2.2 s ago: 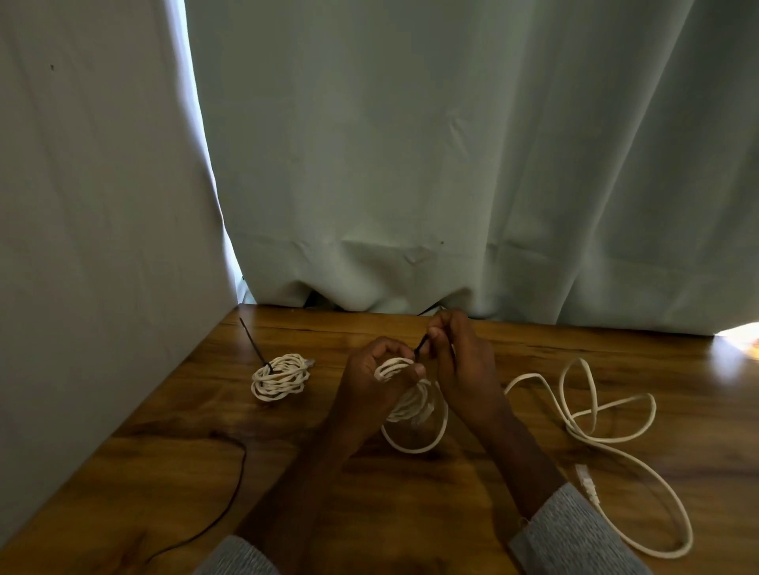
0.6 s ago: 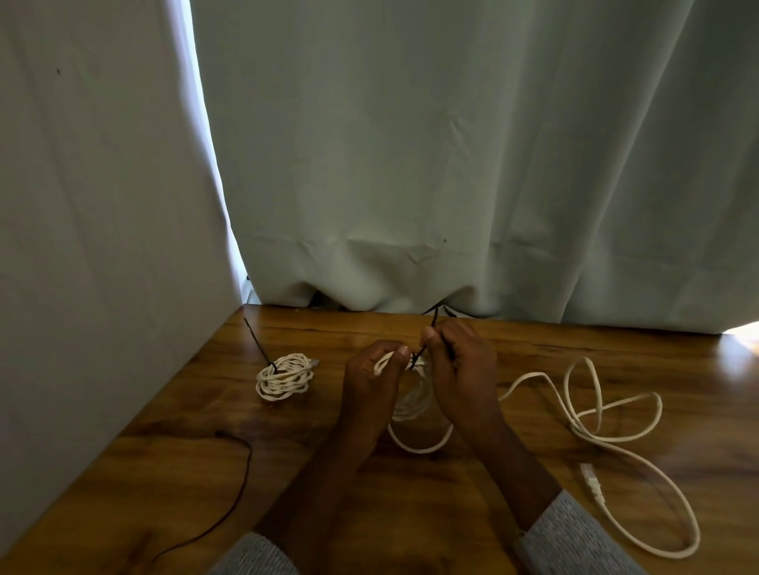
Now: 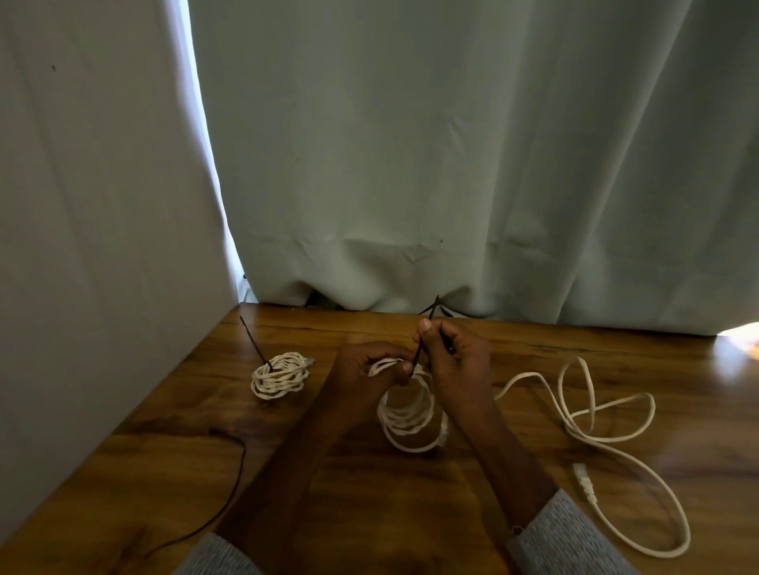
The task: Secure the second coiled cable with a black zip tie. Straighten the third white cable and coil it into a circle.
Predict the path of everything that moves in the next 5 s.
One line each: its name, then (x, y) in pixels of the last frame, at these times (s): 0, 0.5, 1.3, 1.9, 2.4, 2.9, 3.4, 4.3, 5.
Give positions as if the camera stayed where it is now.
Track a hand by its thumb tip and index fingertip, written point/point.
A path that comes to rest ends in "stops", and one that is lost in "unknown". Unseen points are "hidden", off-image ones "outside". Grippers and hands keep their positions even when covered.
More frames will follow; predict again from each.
coiled white cable: (406, 397) (406, 398) (326, 359) (314, 365) (310, 366) stops
black zip tie: (421, 341) (420, 341) (307, 310) (305, 322) (291, 333) stops
long white cable: (591, 427) (591, 427) (591, 427) (591, 427) (591, 427) (591, 427) (585, 430) (561, 388) (554, 390)
left hand: (406, 363)/(414, 352) (410, 362)/(413, 359) (314, 330)/(316, 329) (292, 337)/(296, 342) (344, 349)/(338, 355) (374, 413)/(406, 400) (412, 422)/(418, 406) (385, 322)/(408, 312) (414, 345)/(422, 395)
right hand: (425, 321)/(416, 343) (423, 323)/(421, 348) (359, 347)/(361, 329) (338, 365)/(339, 348) (368, 372)/(357, 363) (449, 385)/(421, 391) (461, 386)/(437, 377) (400, 406)/(393, 395) (417, 372)/(418, 358)

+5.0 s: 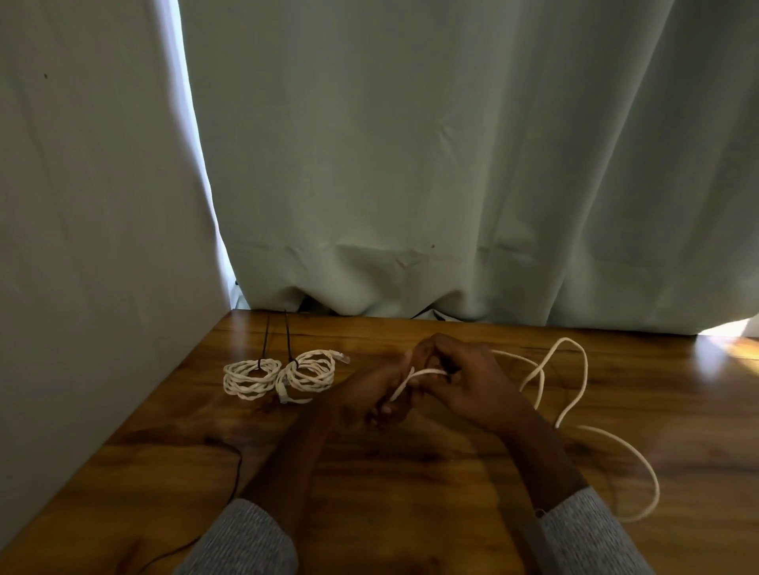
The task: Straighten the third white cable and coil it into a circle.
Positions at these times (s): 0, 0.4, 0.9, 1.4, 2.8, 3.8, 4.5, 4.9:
long white cable: (546, 391) (536, 393) (530, 387) (508, 385) (481, 382) (451, 401) (428, 393) (414, 379)
left hand: (409, 350)/(418, 399) (408, 352)/(406, 387) (404, 341)/(439, 368) (378, 320)/(408, 314) (410, 352)/(421, 390) (336, 306)/(371, 302) (389, 345)/(384, 364) (374, 332)/(376, 359)
right hand: (413, 376)/(413, 362) (417, 356)/(408, 362) (421, 350)/(406, 356) (398, 406)/(400, 382) (428, 348)/(414, 344) (399, 403)/(393, 400) (406, 408)/(398, 376) (427, 423)/(423, 419)

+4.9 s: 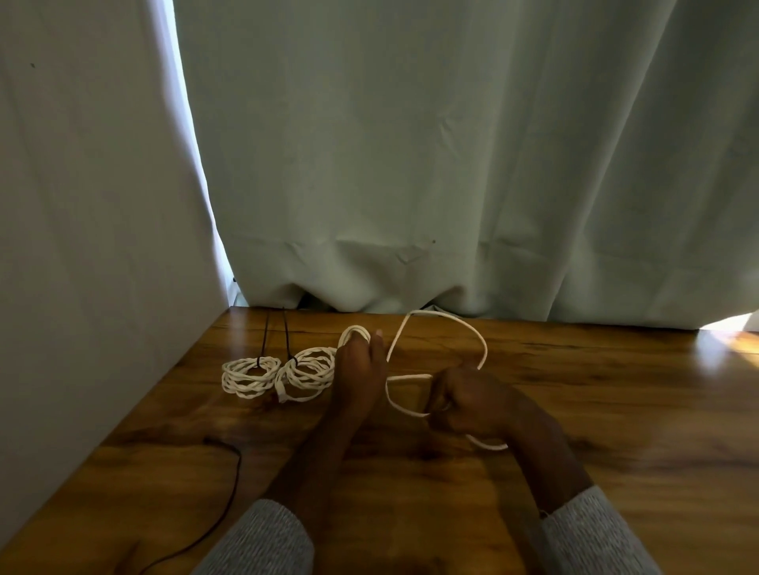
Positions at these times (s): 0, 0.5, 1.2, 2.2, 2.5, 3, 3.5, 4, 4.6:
long white cable: (415, 376) (419, 372) (411, 371) (423, 359) (403, 371) (396, 364) (454, 340) (440, 340) (405, 358)
left hand: (375, 329)/(377, 356) (390, 337)/(400, 358) (416, 339)/(420, 360) (426, 343)/(434, 361) (431, 342)/(437, 357) (415, 314)/(425, 328) (449, 371)/(450, 386) (447, 364)/(448, 388) (438, 356)/(435, 377)
right hand: (429, 421)/(425, 417) (439, 396)/(432, 363) (435, 416)/(430, 385) (496, 330)/(497, 337) (470, 361)/(454, 344) (397, 424)/(391, 426) (540, 303)/(532, 320) (493, 313)/(468, 322) (446, 372)/(445, 324)

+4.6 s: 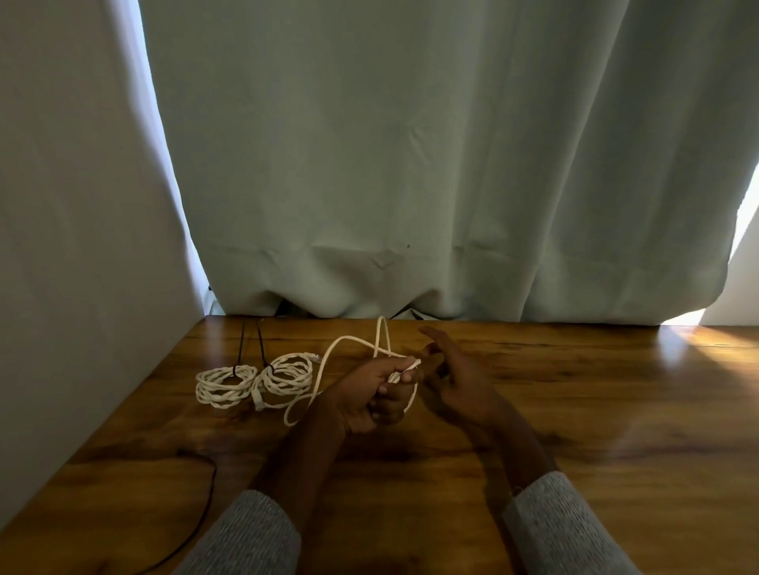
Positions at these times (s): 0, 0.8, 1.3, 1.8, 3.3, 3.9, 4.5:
long white cable: (379, 362) (413, 360) (399, 364) (427, 350) (372, 384) (372, 380) (399, 375)
left hand: (412, 359)/(409, 379) (445, 400)/(442, 416) (454, 380)/(451, 399) (419, 334)/(446, 371) (348, 309)/(360, 310) (337, 310)/(361, 317) (394, 350)/(397, 383)
right hand: (421, 374)/(419, 327) (470, 313)/(464, 322) (423, 329)/(407, 347) (443, 334)/(434, 327) (385, 405)/(376, 410) (388, 403)/(380, 404) (412, 359)/(408, 358)

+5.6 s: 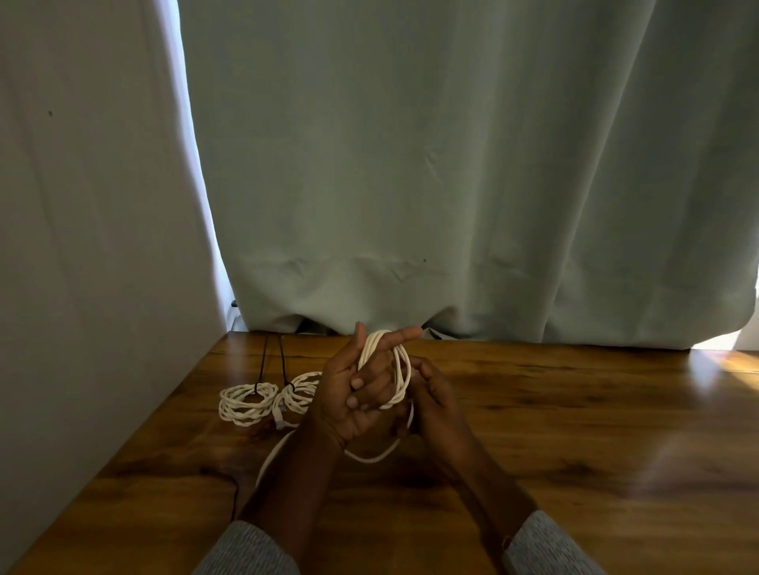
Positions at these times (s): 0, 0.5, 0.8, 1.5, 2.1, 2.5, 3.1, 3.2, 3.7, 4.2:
long white cable: (387, 373) (378, 356) (401, 377) (415, 394) (414, 407) (405, 370) (410, 371) (411, 366) (385, 345) (392, 361)
left hand: (377, 324)/(428, 336) (364, 308)/(408, 309) (387, 330)/(400, 360) (395, 353)/(396, 379) (398, 358)/(406, 388) (380, 333)/(407, 353) (387, 334)/(426, 344) (390, 333)/(429, 337) (375, 323)/(393, 312) (403, 347)/(407, 328)
right hand: (410, 368)/(391, 366) (409, 361)/(390, 367) (422, 395)/(394, 382) (424, 361)/(409, 380) (424, 367)/(405, 385) (429, 349)/(410, 349) (437, 353)/(412, 354) (435, 352)/(408, 350) (399, 402)/(382, 385) (397, 416)/(401, 385)

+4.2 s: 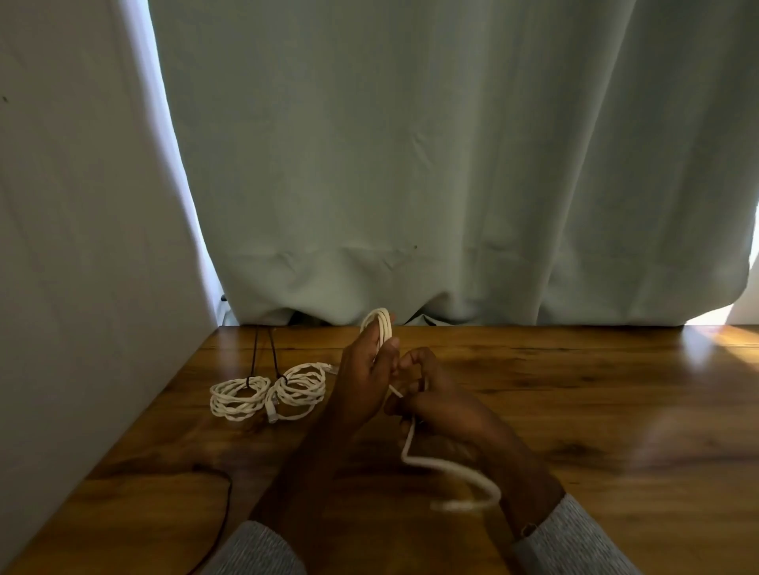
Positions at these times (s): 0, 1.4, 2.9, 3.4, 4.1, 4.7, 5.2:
long white cable: (384, 350) (404, 382) (376, 364) (394, 381) (407, 397) (409, 392) (407, 387)
left hand: (395, 335)/(398, 315) (394, 345)/(403, 377) (380, 346)/(389, 339) (405, 367)/(406, 388) (395, 353)/(398, 391) (394, 347)/(415, 382) (402, 349)/(415, 385)
right hand: (391, 405)/(394, 373) (434, 348)/(494, 298) (388, 402)/(382, 392) (410, 382)/(399, 373) (416, 360)/(401, 378) (414, 347)/(399, 371) (429, 336)/(411, 377)

